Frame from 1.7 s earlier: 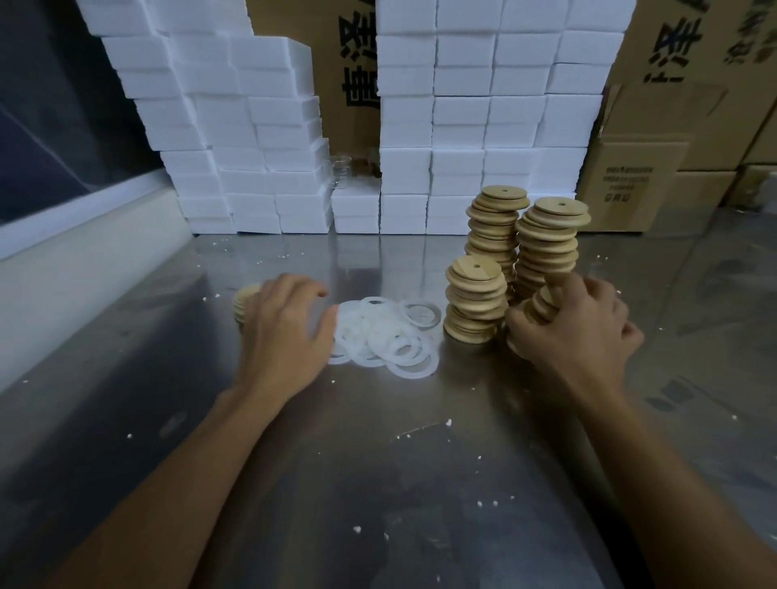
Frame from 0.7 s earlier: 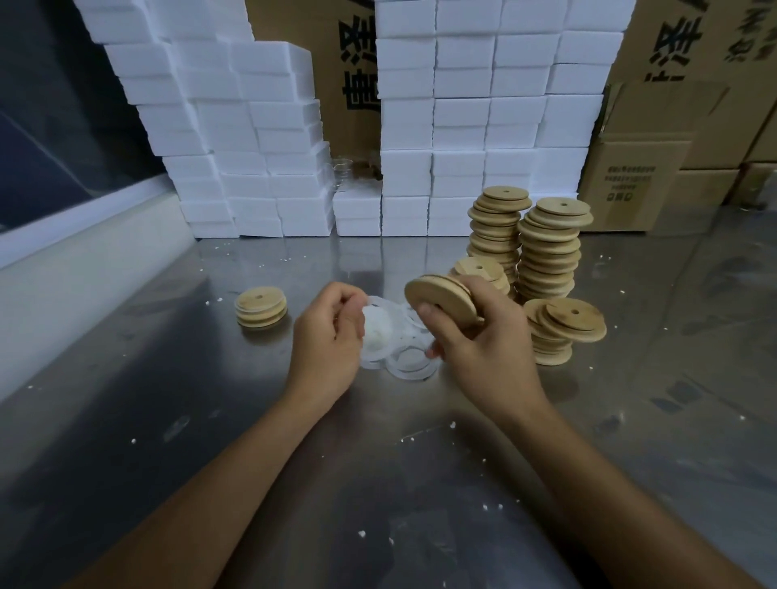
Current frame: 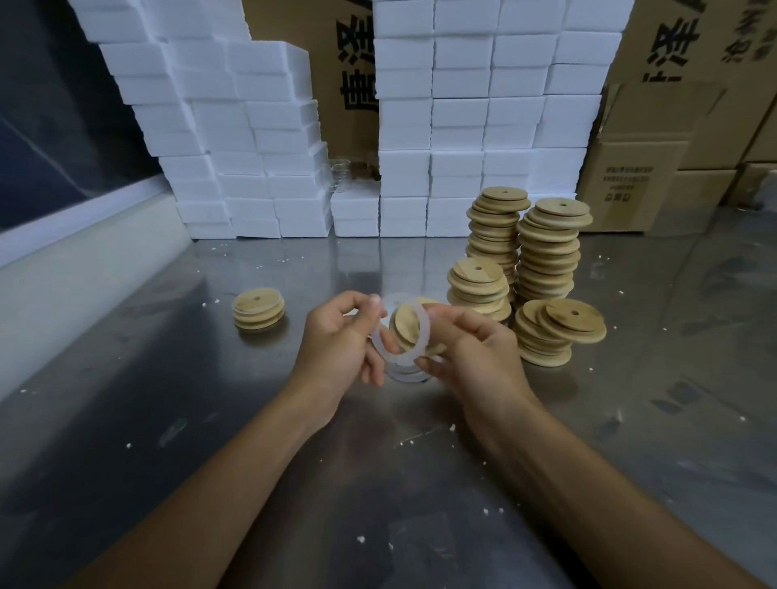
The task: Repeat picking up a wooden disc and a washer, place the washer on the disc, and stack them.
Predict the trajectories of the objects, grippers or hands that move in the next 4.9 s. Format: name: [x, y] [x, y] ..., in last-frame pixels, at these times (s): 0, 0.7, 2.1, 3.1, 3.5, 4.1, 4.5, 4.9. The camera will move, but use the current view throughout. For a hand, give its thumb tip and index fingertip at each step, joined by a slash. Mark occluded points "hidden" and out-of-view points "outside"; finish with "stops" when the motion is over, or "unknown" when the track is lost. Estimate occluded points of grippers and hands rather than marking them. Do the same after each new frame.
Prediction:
wooden disc with center hole: [415, 323] [413, 346] [413, 341] [392, 332] [397, 340] [396, 347] stops
translucent white washer: [399, 329] [408, 343] [411, 339] [392, 332] [397, 343] [395, 350] stops
left hand: [373, 296]/[383, 319] [408, 322]/[402, 327] [391, 313]/[395, 317] [368, 316]/[371, 317] [384, 320]/[390, 320] [379, 330]/[385, 326] stops
right hand: [424, 310]/[412, 318] [424, 318]/[421, 321] [424, 309]/[422, 321] [412, 331]/[418, 333] [415, 338]/[413, 336] [416, 342]/[417, 341] [418, 345]/[421, 346] [419, 349]/[421, 353]

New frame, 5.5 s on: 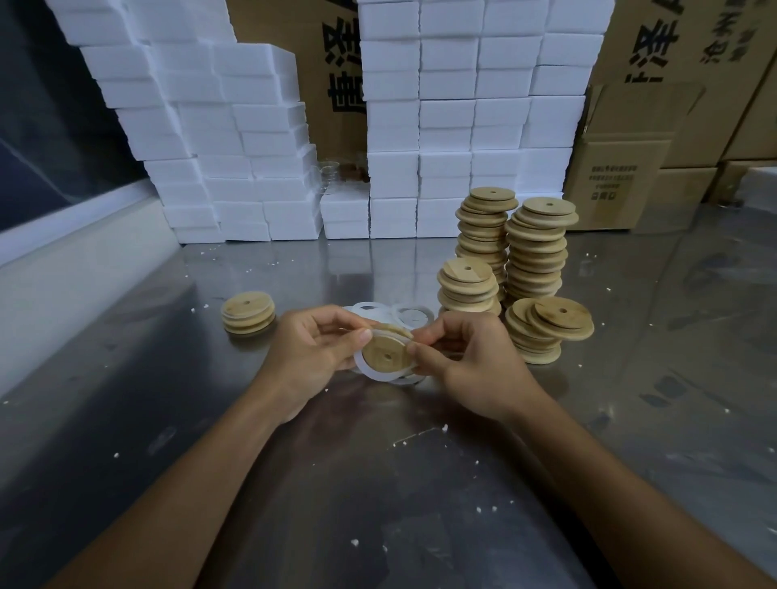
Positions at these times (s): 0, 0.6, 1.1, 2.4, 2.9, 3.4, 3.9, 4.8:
wooden disc with center hole: [387, 351] [390, 345] [387, 349] [392, 347] [393, 349] [390, 344] [390, 344] [388, 329]
translucent white washer: [385, 355] [390, 348] [386, 355] [392, 351] [394, 351] [392, 347] [392, 347] [391, 332]
left hand: [368, 335]/[369, 332] [363, 341]/[362, 328] [391, 344]/[400, 323] [386, 336]/[393, 329] [385, 335]/[391, 327] [375, 335]/[376, 330] [370, 331]/[372, 329] [360, 324]/[361, 324]

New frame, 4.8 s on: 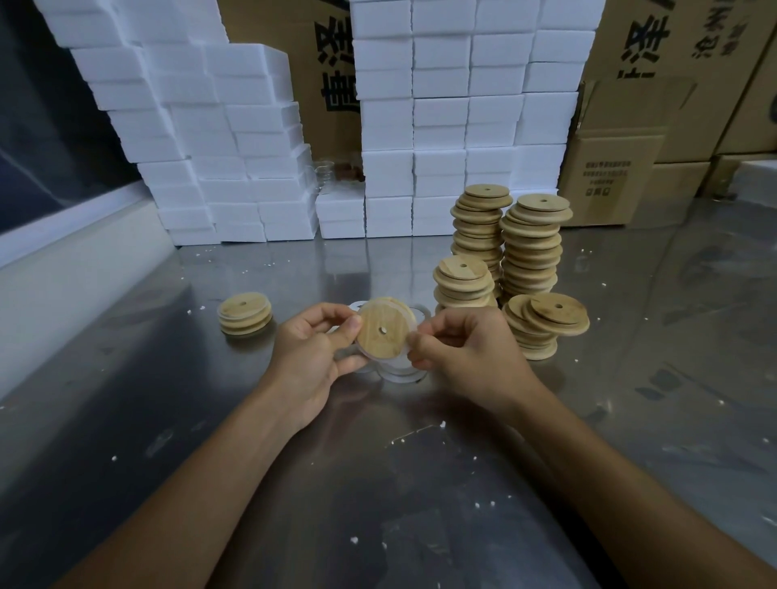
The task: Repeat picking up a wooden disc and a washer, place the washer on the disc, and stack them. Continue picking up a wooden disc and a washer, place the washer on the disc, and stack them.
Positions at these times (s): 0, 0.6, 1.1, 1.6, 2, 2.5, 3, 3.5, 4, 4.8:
wooden disc with center hole: [385, 328] [382, 326] [389, 313] [406, 320] [393, 335] [405, 310] [243, 294] [241, 296] stops
translucent white washer: [387, 330] [385, 328] [389, 314] [406, 320] [393, 336] [405, 310] [243, 295] [241, 298] stops
wooden disc with center hole: [557, 311] [557, 311] [557, 311] [557, 311] [557, 311] [557, 311] [557, 311] [520, 302] [480, 292] [441, 295]
translucent white washer: hidden hidden hidden hidden hidden hidden [402, 357] [402, 357] [403, 358] [379, 330]
left hand: [357, 323]/[357, 323] [357, 321]/[358, 320] [364, 318]/[360, 317] [382, 327]/[379, 328] [371, 317]/[374, 319] [385, 330]/[385, 334] [235, 310]/[229, 309] [274, 305]/[272, 308] [388, 355]/[391, 361] [349, 311]/[361, 301]
right hand: [411, 340]/[412, 347] [409, 330]/[407, 344] [411, 325]/[411, 336] [424, 311]/[425, 300] [396, 330]/[399, 304] [415, 311]/[437, 312] [485, 283]/[490, 278] [511, 318]/[513, 301] [466, 295]/[462, 275] [431, 277]/[428, 284]

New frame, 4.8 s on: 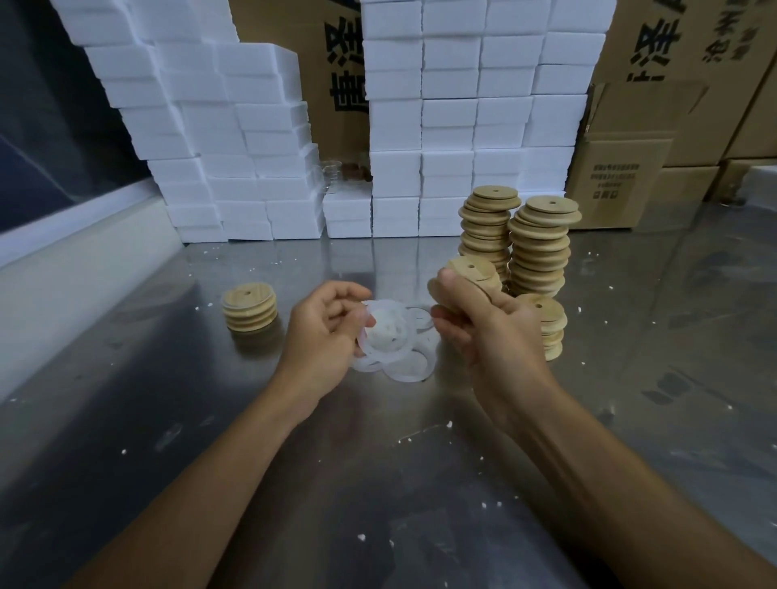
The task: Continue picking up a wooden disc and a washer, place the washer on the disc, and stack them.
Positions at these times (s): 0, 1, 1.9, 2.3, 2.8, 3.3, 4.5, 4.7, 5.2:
wooden disc with center hole: [452, 295] hidden [399, 342] [396, 342] [396, 347] [391, 344] [385, 334] [389, 328] [397, 331]
translucent white washer: [386, 329] [394, 333] [399, 340] [395, 343] [396, 352] [391, 347] [382, 339] [388, 333] [397, 335]
left hand: [357, 310]/[370, 300] [369, 324]/[377, 314] [387, 328]/[390, 314] [381, 326]/[384, 325] [377, 341]/[373, 338] [373, 341]/[370, 330] [373, 326]/[369, 324] [378, 324]/[370, 321] [395, 319]/[392, 310]
right hand: [440, 277]/[437, 284] [415, 298]/[416, 297] [414, 318]/[408, 322] [411, 325]/[415, 334] [416, 341]/[420, 345] [416, 345]/[417, 347] [409, 344]/[413, 349] [413, 332]/[416, 338] [418, 318]/[422, 322]

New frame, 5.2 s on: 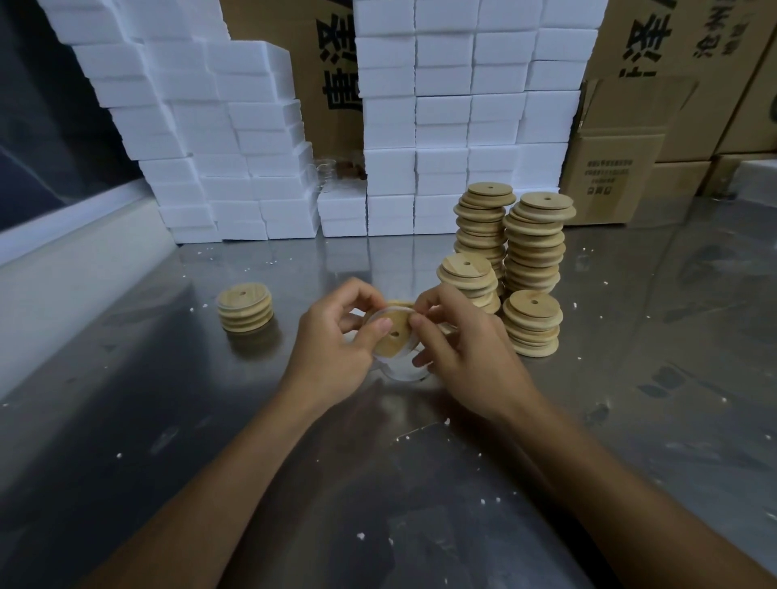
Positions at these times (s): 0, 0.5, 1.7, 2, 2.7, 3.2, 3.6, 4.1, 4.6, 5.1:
wooden disc with center hole: [393, 329] [390, 329] [388, 317] [381, 315] [390, 312] [389, 310] [399, 312] [399, 316] [390, 320] [397, 319]
translucent white washer: [393, 333] [390, 332] [389, 319] [382, 316] [390, 313] [389, 310] [399, 312] [399, 316] [390, 320] [397, 320]
left hand: [391, 317]/[388, 308] [377, 318]/[370, 311] [368, 312]/[361, 306] [363, 306]/[355, 304] [371, 310]/[359, 310] [375, 312]/[358, 311] [385, 326]/[370, 323] [380, 332]/[365, 317] [375, 333]/[364, 318] [383, 318]/[388, 315]
right hand: [415, 315]/[419, 319] [414, 321]/[415, 326] [413, 328]/[415, 338] [408, 328]/[406, 337] [418, 314]/[416, 322] [416, 312]/[411, 326] [423, 310]/[424, 315] [426, 306]/[427, 318] [418, 314]/[421, 318] [414, 323]/[414, 321]

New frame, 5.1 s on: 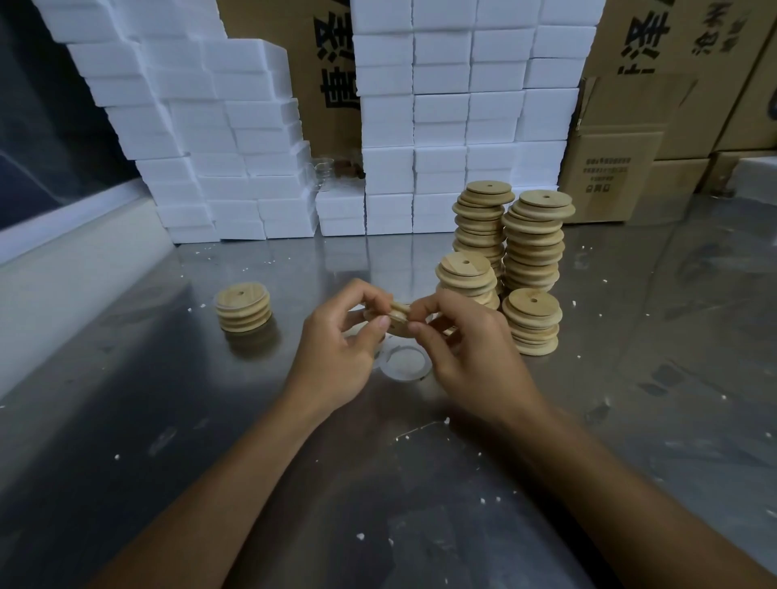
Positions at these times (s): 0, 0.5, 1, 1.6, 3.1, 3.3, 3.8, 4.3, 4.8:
wooden disc with center hole: [396, 318] [391, 317] [402, 313] [389, 312] [241, 285] stops
translucent white washer: [396, 319] [391, 317] [402, 314] [387, 313] [241, 286] stops
wooden disc with center hole: [532, 305] [532, 305] [532, 305] [532, 305] hidden hidden [521, 310] [488, 268] [458, 291]
translucent white washer: [406, 362] [406, 362] [406, 362] [406, 362] [406, 362] [406, 362] [405, 359] [400, 352] [385, 330]
left hand: [382, 317]/[387, 314] [367, 314]/[368, 310] [374, 315]/[369, 319] [412, 352]/[382, 276] [267, 297]/[231, 274] [286, 299]/[276, 286] [409, 372]/[403, 373] [391, 346]/[401, 356] [393, 315]/[393, 312]
right hand: [413, 322]/[413, 320] [412, 325]/[417, 321] [425, 306]/[427, 302] [413, 315]/[411, 319] [455, 297]/[478, 257] [461, 316]/[492, 270] [505, 317]/[513, 302] [479, 262]/[487, 263] [462, 314]/[446, 279]

